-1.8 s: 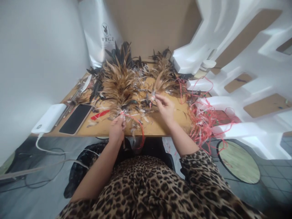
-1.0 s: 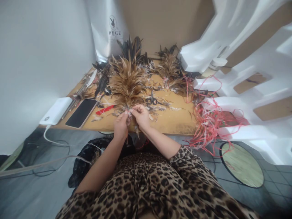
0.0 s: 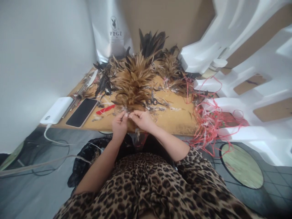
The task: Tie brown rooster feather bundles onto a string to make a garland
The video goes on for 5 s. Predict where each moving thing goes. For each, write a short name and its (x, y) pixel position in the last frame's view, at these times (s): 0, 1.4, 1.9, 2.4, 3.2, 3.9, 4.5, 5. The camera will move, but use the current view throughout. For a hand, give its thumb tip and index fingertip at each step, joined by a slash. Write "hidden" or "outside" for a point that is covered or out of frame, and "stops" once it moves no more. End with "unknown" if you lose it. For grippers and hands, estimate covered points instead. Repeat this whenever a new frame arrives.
long brown and black feather garland: (136, 76) (151, 80) (102, 57) (101, 59) (142, 71) (139, 78) (141, 67) (138, 49)
red binding string: hidden hidden (153, 110) (148, 126) (147, 136) (142, 144) (139, 130) (144, 125)
left hand: (128, 115)/(128, 111) (108, 125)/(109, 121) (102, 108)/(101, 111) (103, 105)/(101, 107) (132, 114)/(130, 117) (129, 120)/(126, 120) (130, 108)/(129, 104) (134, 102)/(133, 100)

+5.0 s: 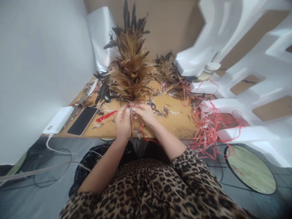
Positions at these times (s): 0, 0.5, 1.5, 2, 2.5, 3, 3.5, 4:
long brown and black feather garland: (132, 61) (134, 63) (110, 67) (119, 77) (120, 78) (120, 77) (122, 73) (123, 70)
red binding string: (142, 130) (148, 132) (141, 127) (141, 127) (141, 126) (141, 127) (141, 130) (142, 134)
small brown feather bundle: hidden hidden hidden hidden (165, 83) (163, 89) (129, 99) (126, 101)
left hand: (131, 109)/(131, 107) (131, 108)/(130, 110) (116, 106)/(115, 106) (121, 112)/(121, 111) (124, 112)/(124, 109) (127, 109)/(126, 109) unknown

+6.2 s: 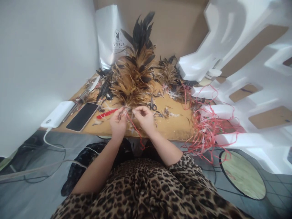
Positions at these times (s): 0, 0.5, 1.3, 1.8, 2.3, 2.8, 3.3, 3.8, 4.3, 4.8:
long brown and black feather garland: (136, 68) (133, 70) (141, 69) (141, 74) (143, 76) (141, 70) (140, 69) (140, 73) (146, 74) (143, 72)
red binding string: (138, 131) (137, 132) (137, 133) (135, 134) (129, 136) (136, 132) (135, 135) (135, 135) (140, 135) (141, 136)
left hand: (127, 112)/(125, 108) (126, 112)/(124, 108) (128, 114)/(126, 109) (126, 116)/(126, 111) (124, 115)/(126, 109) (130, 115)/(131, 112) (130, 113)/(129, 109) (129, 114)/(131, 113) stops
right hand: (134, 110)/(135, 110) (137, 110)/(137, 111) (129, 113)/(129, 114) (126, 113)/(128, 110) (123, 111)/(126, 115) (131, 112)/(136, 115) (131, 111)/(133, 113) (131, 111)/(133, 115) (133, 114)/(134, 116) (130, 112)/(133, 114)

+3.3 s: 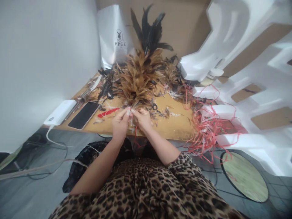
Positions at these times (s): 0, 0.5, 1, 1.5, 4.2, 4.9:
long brown and black feather garland: (141, 68) (141, 72) (147, 73) (144, 71) (100, 70) (140, 79)
red binding string: (136, 134) (135, 133) (140, 133) (141, 135) (148, 119) (169, 130)
left hand: (130, 112)/(130, 107) (130, 113)/(132, 112) (132, 114)/(133, 112) (130, 114)/(132, 113) (103, 109)/(100, 109) (131, 120)/(129, 124)

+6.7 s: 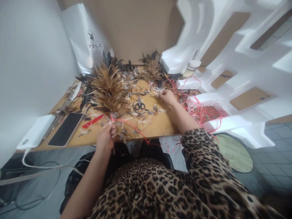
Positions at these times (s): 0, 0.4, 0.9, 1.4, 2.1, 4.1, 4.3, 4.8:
long brown and black feather garland: (109, 87) (110, 87) (111, 87) (112, 85) (106, 89) (114, 84) (114, 84) (117, 84)
red binding string: (137, 129) (135, 128) (135, 130) (135, 129) (141, 139) hidden hidden hidden
small brown feather bundle: (159, 92) (144, 103) (118, 126) (120, 128) (119, 126) (116, 125) (115, 121) (118, 115)
left hand: (115, 121)/(112, 125) (116, 119)/(114, 124) (116, 121)/(117, 122) (114, 121)/(117, 122) (115, 124)/(113, 124) (119, 125)/(116, 123) (118, 125)/(118, 123) (117, 122)/(119, 123)
right hand: (160, 96)/(160, 97) (145, 100)/(144, 99) (120, 120)/(120, 121) (119, 119)/(118, 121) (121, 125)/(123, 125) (116, 129)/(114, 124) (118, 125)/(118, 125) (120, 120)/(125, 121)

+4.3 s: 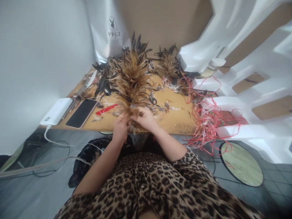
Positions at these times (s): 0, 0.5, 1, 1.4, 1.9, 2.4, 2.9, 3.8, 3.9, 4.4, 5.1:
long brown and black feather garland: (132, 74) (136, 75) (136, 72) (134, 72) (133, 73) (140, 74) (164, 90) (158, 89) (129, 58) (141, 63) (131, 81)
red binding string: hidden hidden hidden hidden hidden hidden (154, 116) (147, 107) (146, 106) (131, 111) (126, 116)
small brown feather bundle: (129, 111) (132, 106) (132, 105) hidden hidden hidden hidden hidden hidden hidden hidden
left hand: (131, 115)/(131, 114) (131, 113)/(132, 114) (133, 114)/(133, 117) (131, 113)/(131, 118) (130, 113)/(129, 119) (128, 113)/(131, 115) (131, 118)/(132, 111) (115, 124)/(112, 122) (110, 116)/(106, 118) (128, 112)/(125, 113) (128, 116)/(125, 121)
right hand: (131, 116)/(132, 115) (134, 111)/(138, 113) (132, 111)/(138, 113) (131, 111)/(134, 110) (130, 112)/(132, 115) (129, 114)/(130, 119) (131, 103)/(132, 103) unknown

